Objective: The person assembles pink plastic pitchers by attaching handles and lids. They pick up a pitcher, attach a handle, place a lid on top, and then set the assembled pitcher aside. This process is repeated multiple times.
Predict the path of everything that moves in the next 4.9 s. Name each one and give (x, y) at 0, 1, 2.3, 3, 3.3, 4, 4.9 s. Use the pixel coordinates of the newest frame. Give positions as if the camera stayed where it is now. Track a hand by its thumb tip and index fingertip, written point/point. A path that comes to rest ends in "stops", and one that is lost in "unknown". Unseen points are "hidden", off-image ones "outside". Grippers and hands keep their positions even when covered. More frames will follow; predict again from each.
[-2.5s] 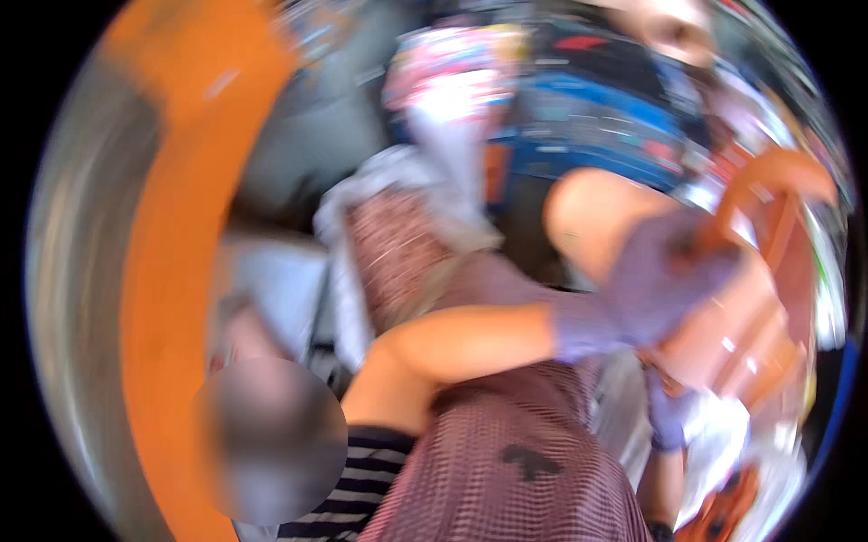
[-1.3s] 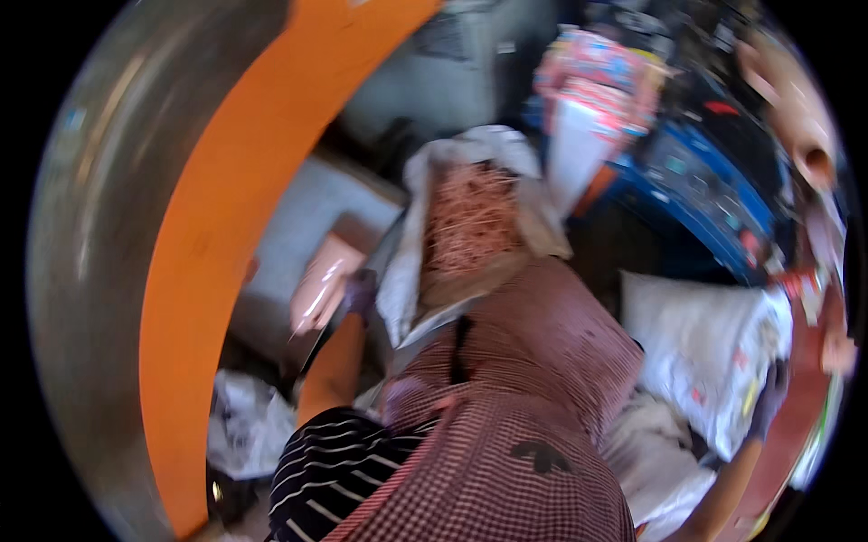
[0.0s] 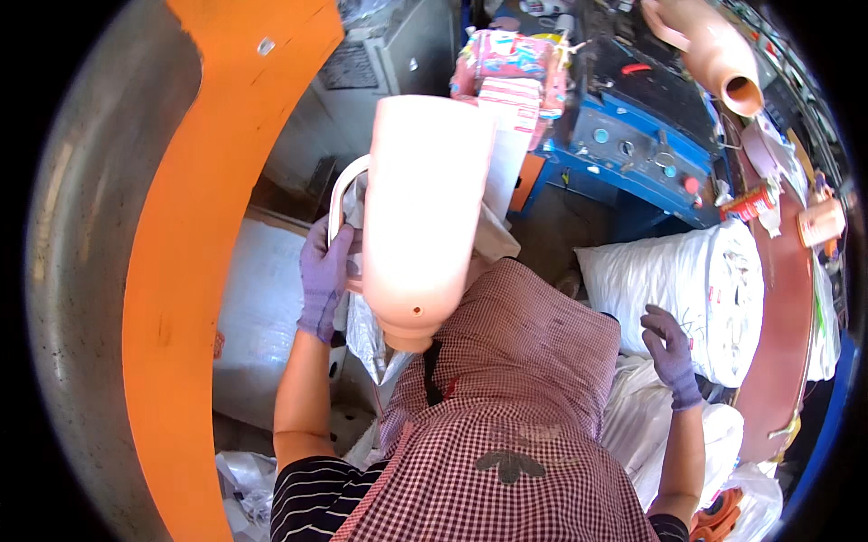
pink plastic pitcher: (420, 217) (425, 254) (514, 284) (513, 285) (513, 281) (454, 308) (476, 328)
yellow utility knife: hidden (740, 322) (740, 322) (740, 322) (740, 322) hidden (562, 322)
red and white sticker: hidden hidden (565, 282) (559, 272) (555, 279) (426, 352) (476, 345)
left hand: (345, 231)/(347, 222) (364, 251)/(363, 234) (502, 335)/(502, 303) (488, 330)/(487, 297) (454, 327)/(450, 291) (393, 262)/(394, 252) (429, 260)/(434, 267)
right hand: (646, 338)/(646, 322) (587, 207)/(588, 192) (581, 284)/(579, 284) (587, 281)/(606, 264) (545, 285)/(558, 271) (710, 289)/(716, 278) (551, 342)/(545, 333)

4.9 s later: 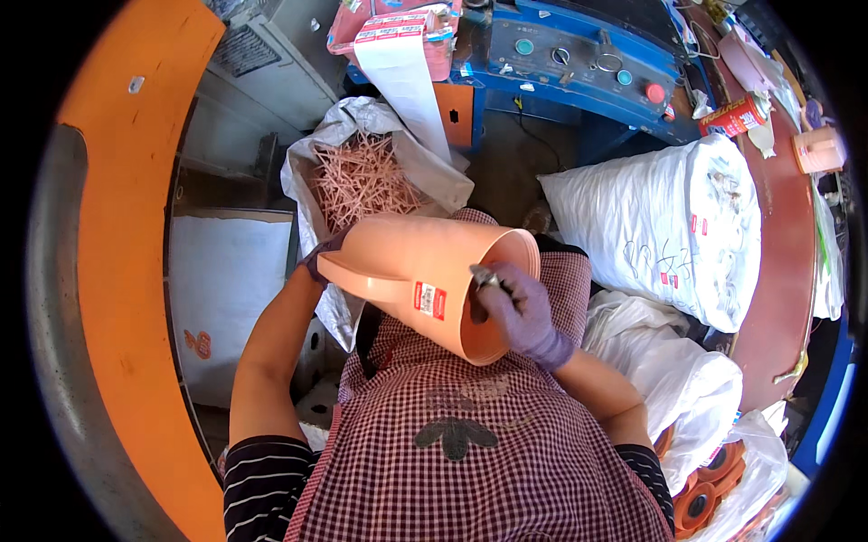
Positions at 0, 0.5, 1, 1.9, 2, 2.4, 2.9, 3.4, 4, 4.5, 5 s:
pink plastic pitcher: (427, 282) (425, 292) (394, 224) (477, 376) (490, 387) (296, 220) (532, 259) (520, 237) (531, 253) (540, 247) (548, 244)
yellow utility knife: (486, 278) (497, 355) hidden hidden hidden (750, 281) (745, 245) hidden hidden hidden hidden
left hand: (363, 220)/(374, 225) (359, 230)/(375, 237) (303, 157)/(272, 84) (371, 413)/(486, 281) (386, 424)/(492, 293) (210, 229)/(104, 167) (439, 266)/(376, 120) (525, 275)/(488, 177) (551, 310)/(562, 222) (549, 310)/(551, 218) (552, 311)/(552, 215)
right hand: (479, 302)/(473, 290) (497, 356)/(495, 345) (746, 234)/(757, 222) (405, 373)/(399, 353) (412, 362)/(404, 341) (695, 234)/(703, 220) (730, 252)/(728, 246) (542, 227)/(544, 197) (535, 302)/(522, 279) (541, 308)/(525, 284) (538, 303)/(530, 270)

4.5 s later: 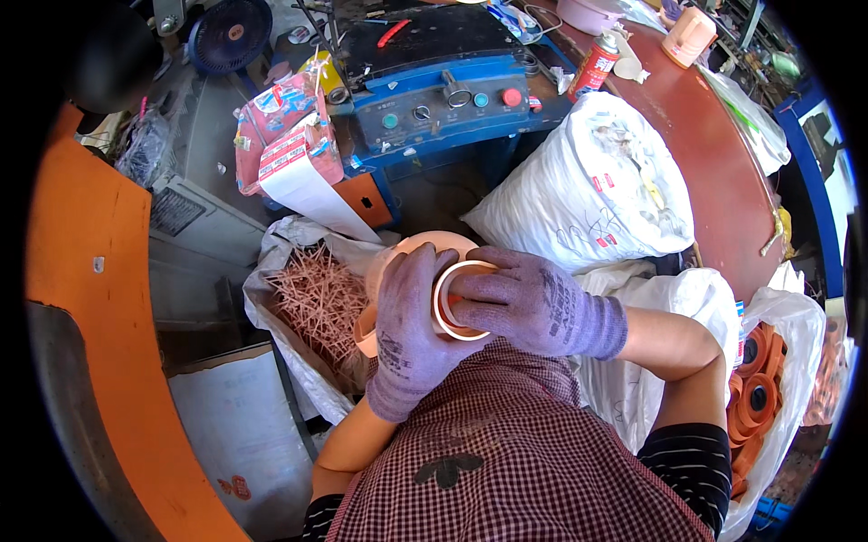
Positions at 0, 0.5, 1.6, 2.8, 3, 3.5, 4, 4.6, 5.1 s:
pink plastic pitcher: (427, 282) (431, 280) (233, 78) outside outside stops
pink plastic pitcher: hidden hidden (612, 221) (611, 300) (617, 306) (605, 327) (556, 320) (472, 269) (447, 281)
orange round base lid: hidden hidden hidden hidden hidden hidden hidden (652, 237) (583, 224)
right hand: (482, 324)/(457, 312) (481, 321)/(462, 300) (653, 316)/(671, 206) (624, 311)/(622, 230) (624, 313)/(624, 234) (667, 296)/(688, 250) (722, 386)/(731, 376) (676, 248)/(675, 230) (584, 297)/(590, 245)

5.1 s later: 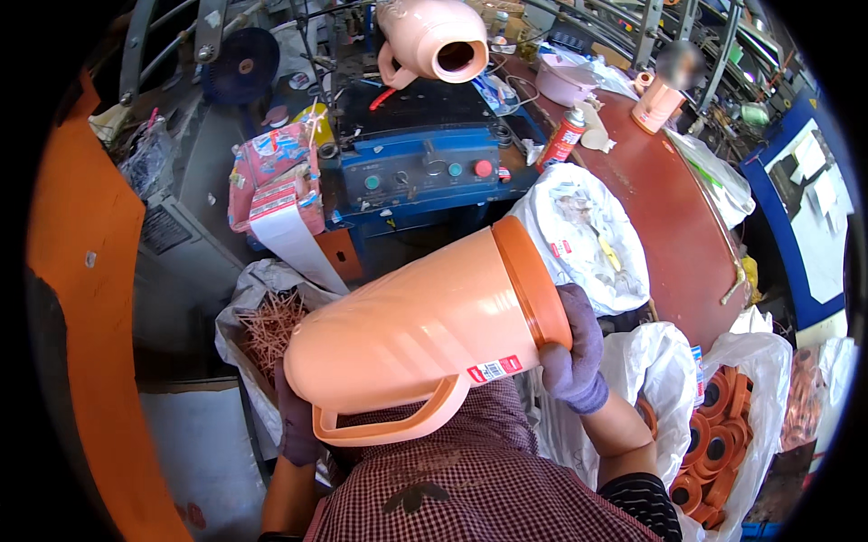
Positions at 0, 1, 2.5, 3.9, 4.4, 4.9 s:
pink plastic pitcher: (414, 332) (426, 357) (484, 356) (434, 384) (479, 395) (444, 340)
orange round base lid: (534, 285) (520, 358) hidden hidden hidden hidden
orange carrying handle: hidden hidden (522, 375) (415, 245) (470, 259) (425, 173)
left hand: (302, 367)/(305, 345) (295, 341)/(303, 342) (456, 397)/(457, 322) (449, 420)/(432, 347) (443, 360)/(452, 340) (335, 288)/(373, 290)
right hand: (535, 347)/(540, 303) (528, 336)/(521, 331) (577, 390)/(610, 340) (458, 317)/(427, 315) (533, 334)/(530, 357) (533, 332)/(521, 319)

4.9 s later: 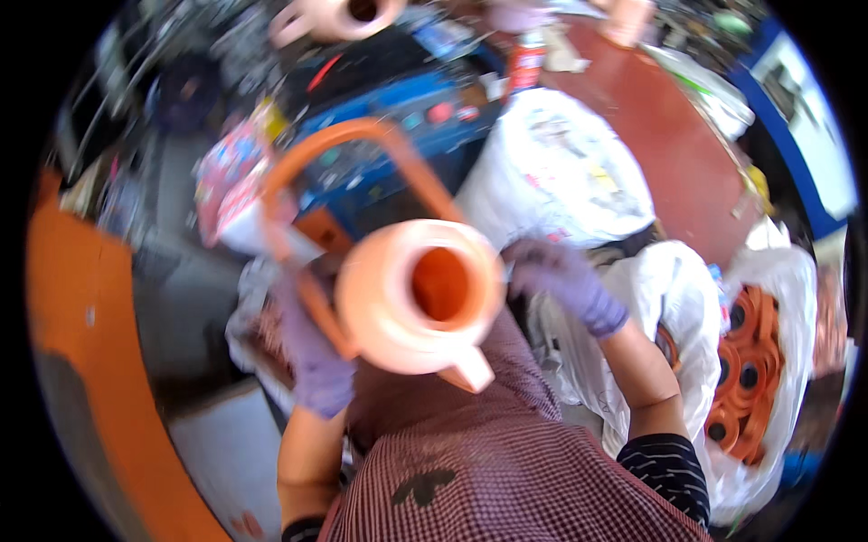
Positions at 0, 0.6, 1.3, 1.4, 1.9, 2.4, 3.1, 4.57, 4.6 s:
pink plastic pitcher: (418, 298) (720, 161) (612, 22) stops
pink plastic pitcher: hidden hidden hidden hidden hidden (320, 539) (271, 482) (343, 340) (342, 339)
orange carrying handle: (355, 130) (721, 218) hidden hidden hidden hidden hidden (640, 27) (640, 27)
left hand: (292, 270)/(332, 263) (426, 230)/(433, 220) (317, 353)/(320, 350) (291, 380)/(289, 377) (290, 500)/(279, 506) (324, 524)/(308, 531) (273, 490)/(260, 491) (281, 385)/(297, 368) (281, 384)/(299, 367)
right hand: (518, 272)/(505, 260) (734, 211)/(739, 203) (639, 127)/(641, 119) (621, 126)/(622, 116) (498, 288)/(479, 278) (454, 316)/(444, 313) (419, 324)/(409, 319) (452, 301)/(445, 294) (445, 291)/(439, 284)

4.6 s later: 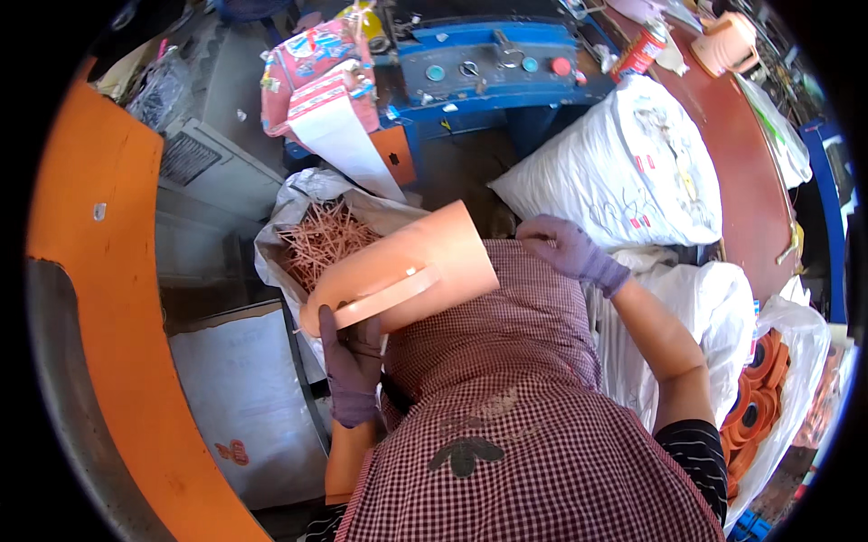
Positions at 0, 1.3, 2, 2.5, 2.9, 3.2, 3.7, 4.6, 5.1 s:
pink plastic pitcher: (404, 274) (387, 268) (385, 266) (385, 268) (377, 268) (403, 255) (404, 259) (407, 262) (429, 276)
red and white sticker: hidden hidden hidden hidden hidden (491, 207) (464, 232) (461, 241) (484, 259)
left hand: (325, 313)/(347, 296) (354, 315)/(377, 301) (353, 317)/(375, 303) (351, 317)/(376, 304) (335, 311)/(358, 292) (335, 308)/(361, 289) (349, 312)/(370, 292) (349, 321)/(365, 300) (343, 327)/(372, 307)
right hand: (529, 247)/(523, 237) (327, 118)/(317, 105) (322, 122)/(315, 110) (323, 120)/(319, 113) (364, 169)/(358, 158) (502, 209)/(503, 206) (479, 231)/(480, 230) (447, 198)/(477, 155) (508, 162)/(519, 163)

